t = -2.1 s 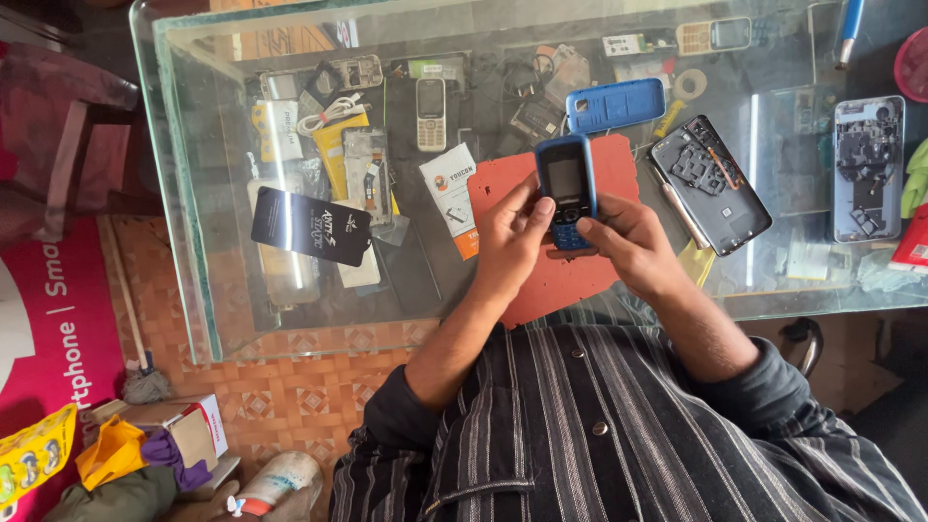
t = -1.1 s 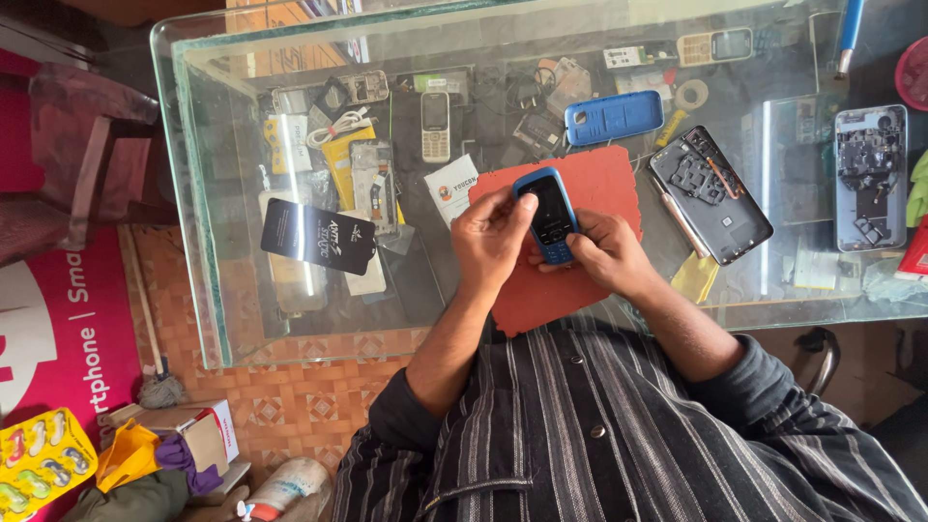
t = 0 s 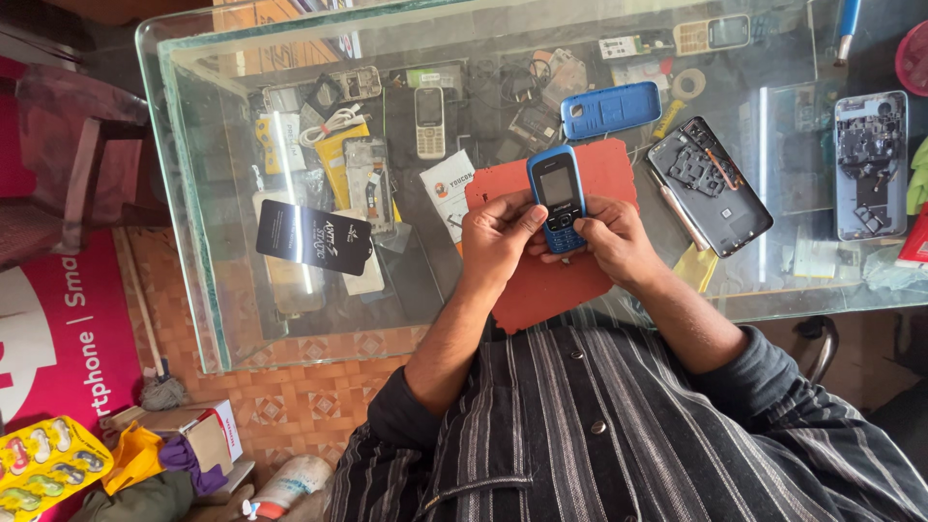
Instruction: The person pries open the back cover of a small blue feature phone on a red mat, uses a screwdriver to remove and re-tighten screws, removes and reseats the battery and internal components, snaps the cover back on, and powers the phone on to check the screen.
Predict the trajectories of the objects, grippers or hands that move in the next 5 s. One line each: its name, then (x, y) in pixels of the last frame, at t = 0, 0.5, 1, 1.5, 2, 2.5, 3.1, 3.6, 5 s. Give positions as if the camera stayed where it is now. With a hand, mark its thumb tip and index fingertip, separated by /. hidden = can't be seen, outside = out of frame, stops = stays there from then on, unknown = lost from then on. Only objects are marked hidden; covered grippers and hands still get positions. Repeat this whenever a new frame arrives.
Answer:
small blue feature phone: (558, 200) (557, 199) (558, 198) (558, 198) (558, 197) (558, 198) (557, 200) (557, 200) (535, 215)
blue phone back cover: (610, 110) (610, 110) (610, 110) (610, 110) (610, 110) (610, 110) (610, 110) (610, 110) (536, 211)
right hand: (579, 225)/(550, 214) (579, 224)/(549, 215) (579, 222)/(552, 211) (578, 222)/(554, 213) (579, 220)/(552, 212) (577, 222)/(551, 214) (578, 223)/(552, 215) (578, 223)/(552, 215) (568, 200)/(577, 191)

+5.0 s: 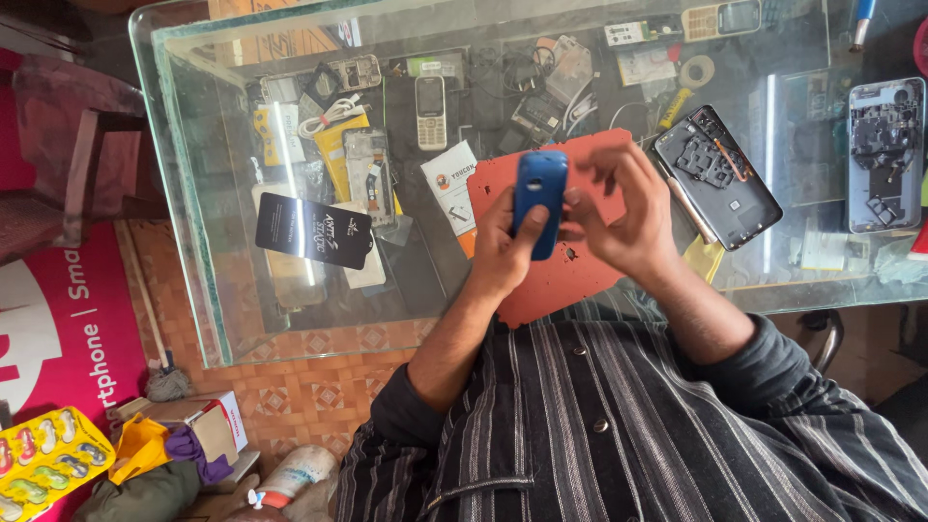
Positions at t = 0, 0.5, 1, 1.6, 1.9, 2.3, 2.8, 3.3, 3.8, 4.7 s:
small blue feature phone: (538, 207) (556, 219) (538, 210) (570, 235) (564, 236) (583, 228) (583, 253) (579, 288) (592, 309) (588, 221)
blue phone back cover: (539, 203) (555, 216) (538, 207) (571, 236) (565, 238) (585, 236) (586, 263) (579, 293) hidden hidden
left hand: (543, 204)/(553, 187) (565, 222)/(572, 206) (549, 209)/(554, 190) (576, 254)/(573, 253) (568, 252)/(583, 261) (557, 259)/(561, 218) (557, 273)/(549, 256) (573, 292)/(562, 275) (587, 300)/(583, 292) (568, 287)/(553, 209)
right hand: (572, 192)/(581, 182) (574, 197)/(581, 179) (535, 268)/(542, 164) (580, 224)/(569, 209) (591, 224)/(569, 209) (616, 228)/(613, 196) (608, 264)/(607, 234) (597, 300)/(591, 268) (628, 305)/(598, 290) (623, 258)/(641, 157)

